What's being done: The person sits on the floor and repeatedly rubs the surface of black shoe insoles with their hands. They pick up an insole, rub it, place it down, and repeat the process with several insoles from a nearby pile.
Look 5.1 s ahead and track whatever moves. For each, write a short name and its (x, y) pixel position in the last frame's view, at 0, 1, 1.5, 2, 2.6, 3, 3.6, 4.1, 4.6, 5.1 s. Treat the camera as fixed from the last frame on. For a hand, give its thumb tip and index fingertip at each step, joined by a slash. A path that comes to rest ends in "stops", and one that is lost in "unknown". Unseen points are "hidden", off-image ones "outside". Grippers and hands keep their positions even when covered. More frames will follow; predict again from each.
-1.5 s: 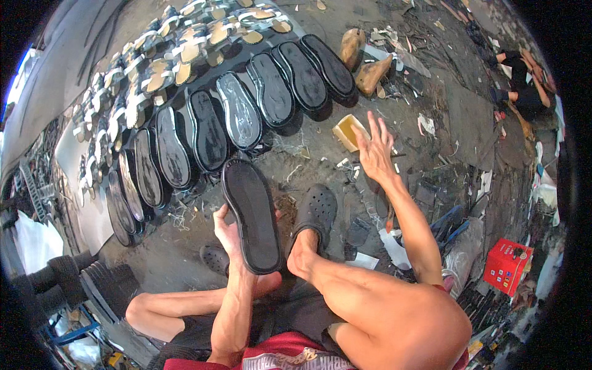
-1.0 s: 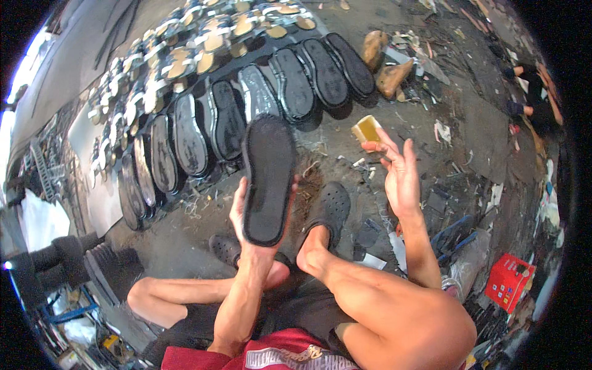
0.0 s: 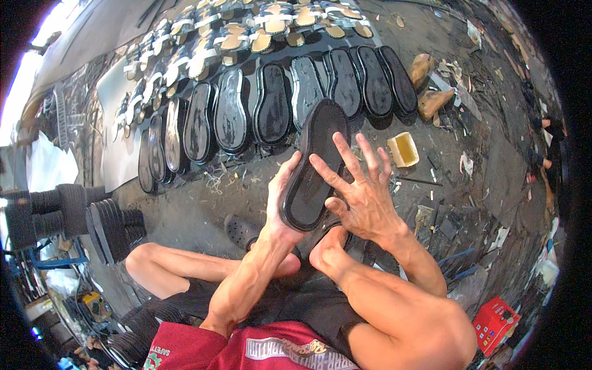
black shoe insole: (314, 166) (321, 173) (322, 194) (299, 181) (300, 212) (287, 220) (282, 196) (275, 185) (321, 194) (310, 200)
left hand: (289, 160)/(314, 150) (306, 196)/(313, 158) (314, 206)/(328, 176) (251, 161)/(270, 125) (267, 157)/(292, 140) (265, 154)/(297, 153) (249, 163)/(291, 158) (249, 170)/(289, 161) (285, 174)/(330, 176) (281, 176)/(322, 176)
right hand: (321, 203)/(315, 160) (311, 233)/(290, 203) (327, 236)/(301, 216) (294, 211)/(312, 135) (298, 192)/(289, 142) (308, 196)/(287, 162) (412, 150)/(398, 125) (424, 158)/(425, 146) (381, 184)/(340, 151) (343, 177)/(336, 135)

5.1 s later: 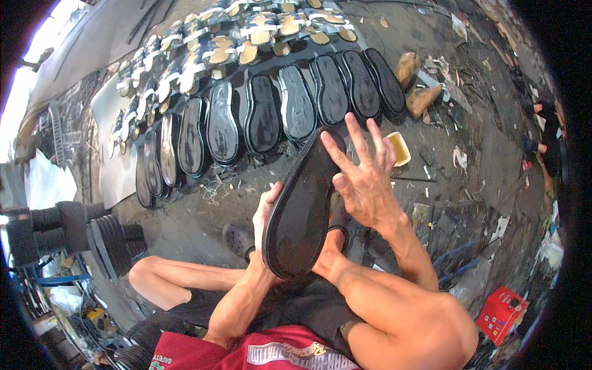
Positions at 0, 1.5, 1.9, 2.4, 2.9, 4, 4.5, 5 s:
black shoe insole: (302, 205) (299, 204) (301, 205) (287, 195) (290, 190) stops
left hand: (273, 184)/(313, 182) (276, 183)/(309, 175) (279, 179)/(308, 174) (259, 174)/(298, 169) (259, 173)/(309, 168) (259, 173)/(294, 167) stops
right hand: (331, 180)/(324, 140) (294, 257)/(271, 235) (314, 267)/(284, 253) (341, 191)/(327, 159) (403, 154)/(396, 146) (313, 237)/(305, 191) (295, 253)/(276, 223) (297, 247)/(279, 220)

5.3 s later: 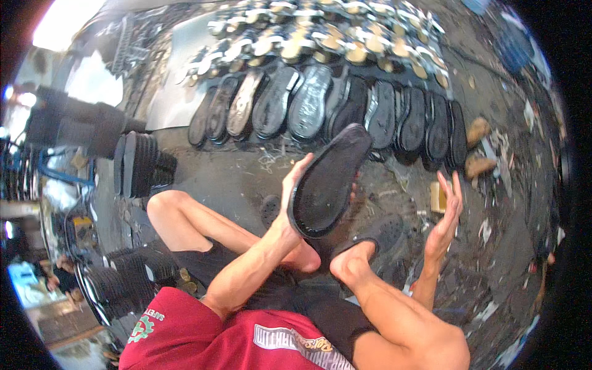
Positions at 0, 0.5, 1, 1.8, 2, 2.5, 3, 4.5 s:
black shoe insole: (328, 181) (109, 112) (188, 141) (200, 111) stops
black shoe insole: hidden hidden (137, 161) (137, 161) (137, 161) (137, 161) (137, 161) (208, 166)
stack of black insoles: (141, 165) (141, 165) (141, 165) (141, 165) (141, 165) (141, 165) (141, 165) (211, 172)
left hand: (310, 152)/(349, 155) (100, 111)/(126, 95) (181, 141)/(192, 136) (191, 113)/(192, 106) (197, 141)/(190, 135) (244, 229)/(237, 226) (247, 236)/(238, 231) (242, 247)/(249, 254)
right hand: (451, 201)/(440, 178) (405, 217)/(405, 206) (414, 225)/(408, 219) (410, 222)/(403, 218) (407, 224)/(401, 217) (355, 217)/(350, 208) (352, 221)/(345, 210) (353, 227)/(349, 208)

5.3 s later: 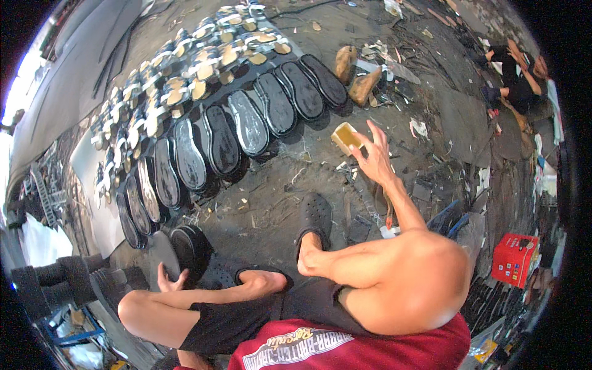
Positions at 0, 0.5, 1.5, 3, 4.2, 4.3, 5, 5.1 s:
black shoe insole: (166, 256) (70, 263) (251, 182) (261, 219) (253, 212) (253, 212) (260, 210) (252, 208)
left hand: (184, 268)/(161, 259) (62, 254)/(61, 240) (242, 198)/(245, 164) (232, 176)/(264, 167) (214, 181)/(249, 168) (212, 180)/(248, 168) (234, 201)/(267, 190) (229, 198)/(261, 186)
right hand: (357, 150)/(360, 136) (359, 141)/(359, 135) (262, 197)/(257, 151) (267, 191)/(247, 163) (270, 247)/(242, 225) (269, 251)/(241, 230) (364, 143)/(358, 136) (371, 144)/(364, 135)

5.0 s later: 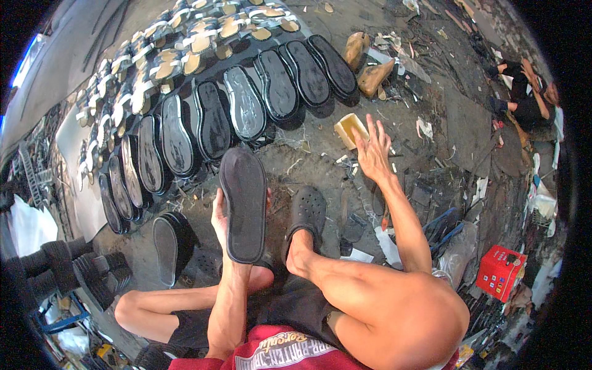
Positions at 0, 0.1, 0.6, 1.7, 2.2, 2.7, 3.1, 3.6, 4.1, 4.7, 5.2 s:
black shoe insole: (244, 204) (235, 202) (261, 182) (248, 181) (260, 185) (247, 205) (230, 211) (246, 220) (245, 235) (239, 236) (260, 231)
left hand: (216, 194)/(253, 183) (211, 191)/(247, 178) (233, 183)/(259, 165) (222, 184)/(241, 166) (233, 187)/(248, 168) (216, 185)/(250, 167) (176, 202)/(195, 160) (195, 194)/(216, 159) (197, 189)/(229, 174) (196, 186)/(225, 170) (217, 210)/(250, 200)
right hand: (363, 137)/(355, 127) (369, 138)/(362, 127) (339, 177)/(284, 169) (254, 236)/(233, 200) (257, 247)/(232, 225) (260, 234)/(225, 194) (228, 228)/(215, 169) (230, 214)/(210, 173) (237, 213)/(213, 181) (243, 240)/(213, 214) (365, 130)/(363, 121)

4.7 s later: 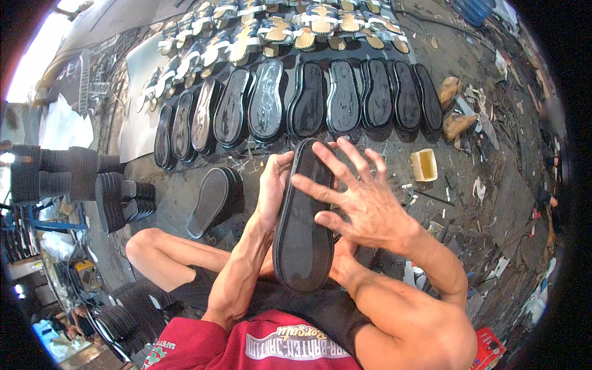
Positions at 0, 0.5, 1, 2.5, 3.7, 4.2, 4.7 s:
black shoe insole: (305, 216) (317, 220) (308, 195) (323, 200) (324, 206) (315, 194) (311, 185)
left hand: (285, 152)/(317, 150) (284, 184)/(320, 187) (285, 172)/(323, 171) (303, 172)/(330, 168) (306, 183)/(323, 170) (296, 165)/(322, 162) (286, 167)/(323, 165)
right hand: (314, 222)/(296, 185) (437, 168)/(436, 160) (450, 182)/(437, 174) (335, 207)/(329, 169) (315, 255)/(289, 234) (336, 221)/(321, 193) (326, 243)/(323, 201)

